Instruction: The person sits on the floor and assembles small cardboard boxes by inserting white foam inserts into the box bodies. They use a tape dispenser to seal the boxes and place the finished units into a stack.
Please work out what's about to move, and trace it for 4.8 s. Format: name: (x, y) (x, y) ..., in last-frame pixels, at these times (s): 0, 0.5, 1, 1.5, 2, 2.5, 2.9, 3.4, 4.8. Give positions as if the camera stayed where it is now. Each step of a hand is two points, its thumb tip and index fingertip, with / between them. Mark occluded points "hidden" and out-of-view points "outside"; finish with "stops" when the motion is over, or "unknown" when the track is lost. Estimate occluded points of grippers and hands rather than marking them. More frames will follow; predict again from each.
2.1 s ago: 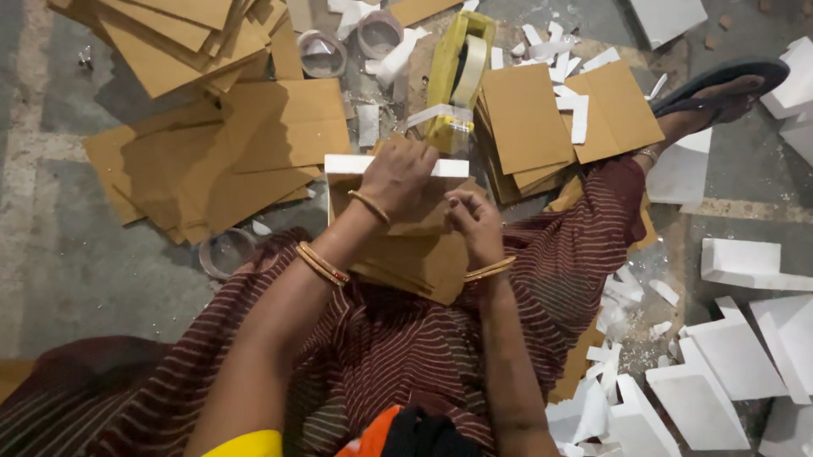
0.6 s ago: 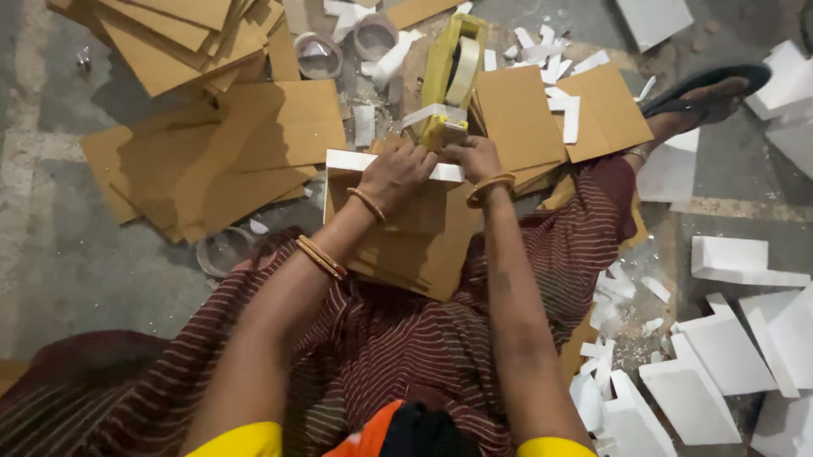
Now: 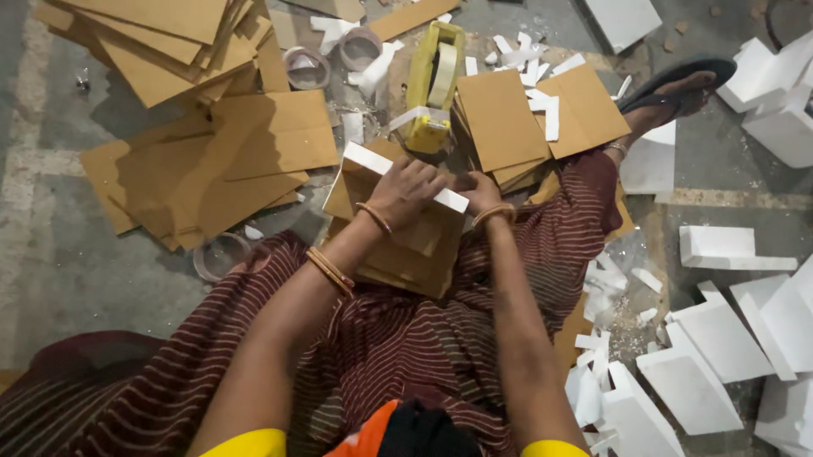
cardboard-covered foam corner piece: (394, 207) (430, 209) (439, 210) (465, 201) (463, 200) (458, 199) (458, 201) (456, 217) (464, 219)
left hand: (431, 192)/(439, 180) (401, 181)/(415, 164) (386, 188)/(403, 163) (421, 181)/(423, 159) (429, 187)/(428, 166) (413, 182)/(421, 159) (407, 181)/(419, 153) (401, 191)/(410, 170) (447, 183)/(448, 177)
right hand: (455, 188)/(456, 176) (482, 216)/(485, 192) (467, 127)/(461, 135) (433, 191)/(431, 187) (429, 198)/(427, 189) (459, 183)/(458, 180) (439, 140)/(445, 159) (431, 170)/(435, 172) (473, 223)/(471, 184)

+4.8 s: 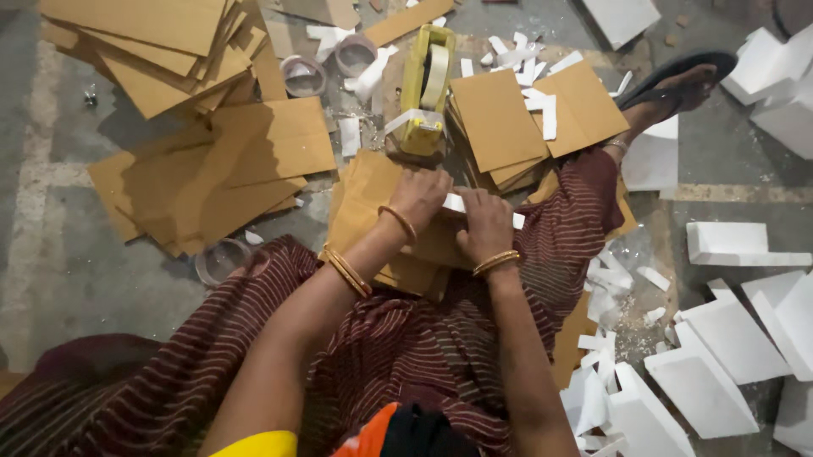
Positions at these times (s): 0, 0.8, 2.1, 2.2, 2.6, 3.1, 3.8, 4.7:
cardboard-covered foam corner piece: (455, 226) (462, 77) hidden hidden hidden hidden hidden hidden
white L-shaped foam insert: hidden hidden (657, 437) (657, 437) (648, 443) (744, 412) (445, 233) (440, 249)
brown cardboard sheet: hidden (414, 239) (414, 239) (414, 239) (414, 239) (414, 239) (377, 240) (373, 240)
left hand: (438, 190)/(439, 184) (399, 218)/(388, 177) (395, 232)/(405, 171) (394, 231)/(403, 169) (387, 233)/(397, 170) (378, 233)/(378, 187) (377, 210)/(368, 182) (376, 223)/(366, 184)
right hand: (464, 230)/(459, 191) (483, 182)/(488, 179) (669, 406)/(723, 445) (661, 416)/(703, 445) (684, 416)/(724, 436) (742, 404)/(800, 421) (387, 305)/(406, 242) (462, 252)/(483, 228)

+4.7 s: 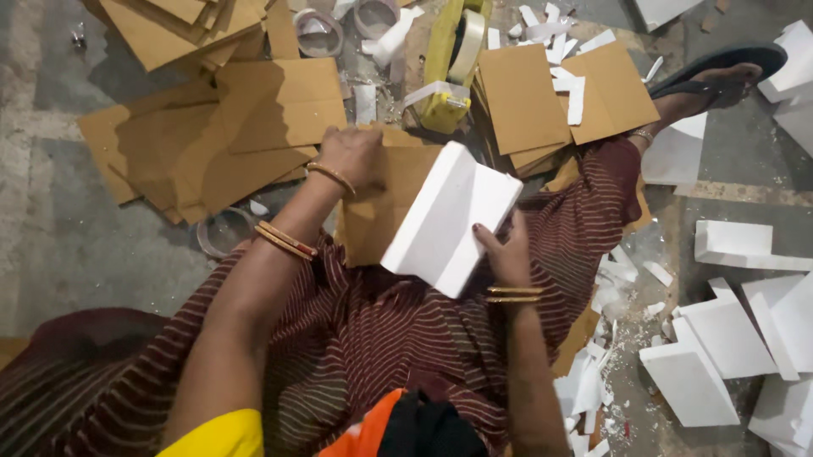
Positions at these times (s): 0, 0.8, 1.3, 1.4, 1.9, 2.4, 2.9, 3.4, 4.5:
white L-shaped foam insert: (451, 218) (436, 233) (435, 206) (429, 204) (426, 212) (416, 206) (412, 194) (415, 184) (420, 183)
brown cardboard sheet: (381, 203) (428, 192) (432, 166) (409, 250) (418, 255) (405, 250) (401, 239) hidden hidden
left hand: (383, 185)/(375, 143) (435, 221)/(403, 187) (417, 195)/(420, 166) (396, 183)/(416, 161) (394, 199)/(413, 175) (388, 203)/(374, 144) (386, 182)/(377, 153) (418, 179)/(404, 149) (419, 179)/(408, 150)
right hand: (473, 223)/(495, 200) (443, 247)/(445, 239) (434, 228)/(429, 224) (409, 240)/(397, 244) (474, 207)/(499, 169) (445, 213)/(481, 169) (441, 189)/(466, 164) (514, 129)/(534, 118) (544, 149)/(576, 134)

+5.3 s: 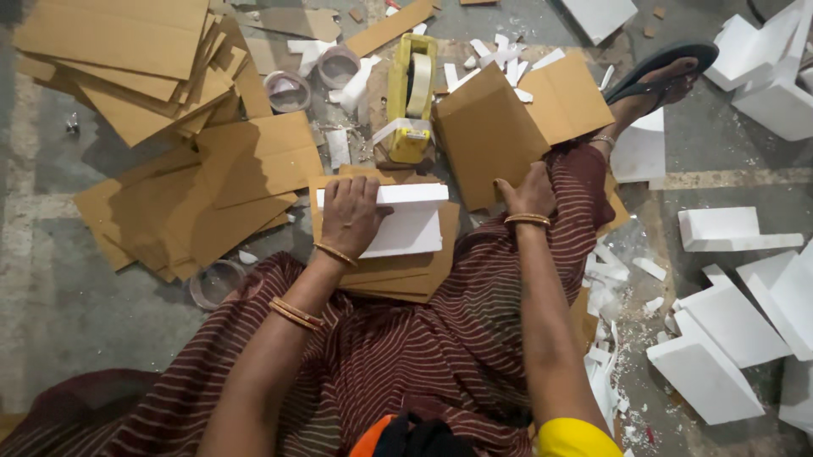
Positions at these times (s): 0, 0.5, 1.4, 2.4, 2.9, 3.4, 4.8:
white L-shaped foam insert: (391, 218) (391, 216) (391, 216) (387, 202) (388, 203) (390, 199) (397, 200)
creased brown cardboard sheet: hidden hidden (479, 179) (393, 240) (394, 242) (388, 242) (391, 235)
left hand: (391, 212)/(375, 186) (390, 209)/(377, 182) (389, 211)/(376, 184) (371, 207)/(383, 180) (377, 208)/(388, 190) (387, 227)/(378, 190) (382, 220)/(378, 193)
right hand: (498, 181)/(532, 169) (504, 173)/(531, 159) (502, 184)/(497, 167) (426, 266)/(407, 244) (428, 267)/(407, 244) (418, 260)/(396, 230) (445, 204)/(459, 167)

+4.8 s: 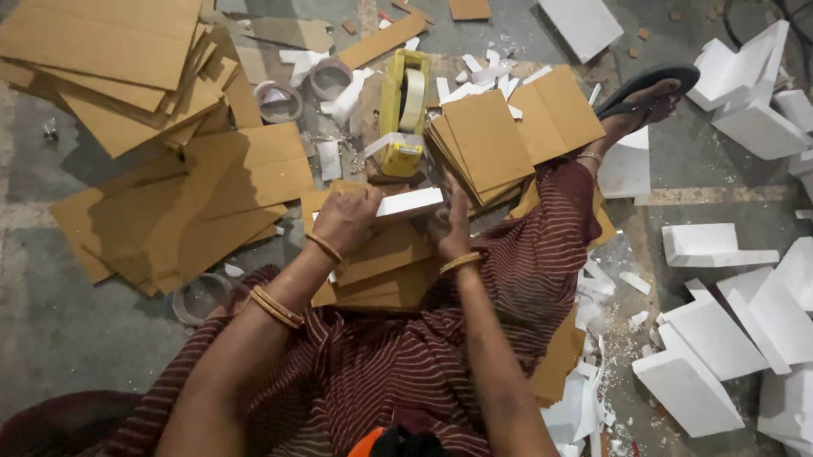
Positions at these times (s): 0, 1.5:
left hand: (377, 230)/(373, 203) (332, 229)/(327, 201)
right hand: (438, 214)/(451, 177) (435, 225)/(435, 198)

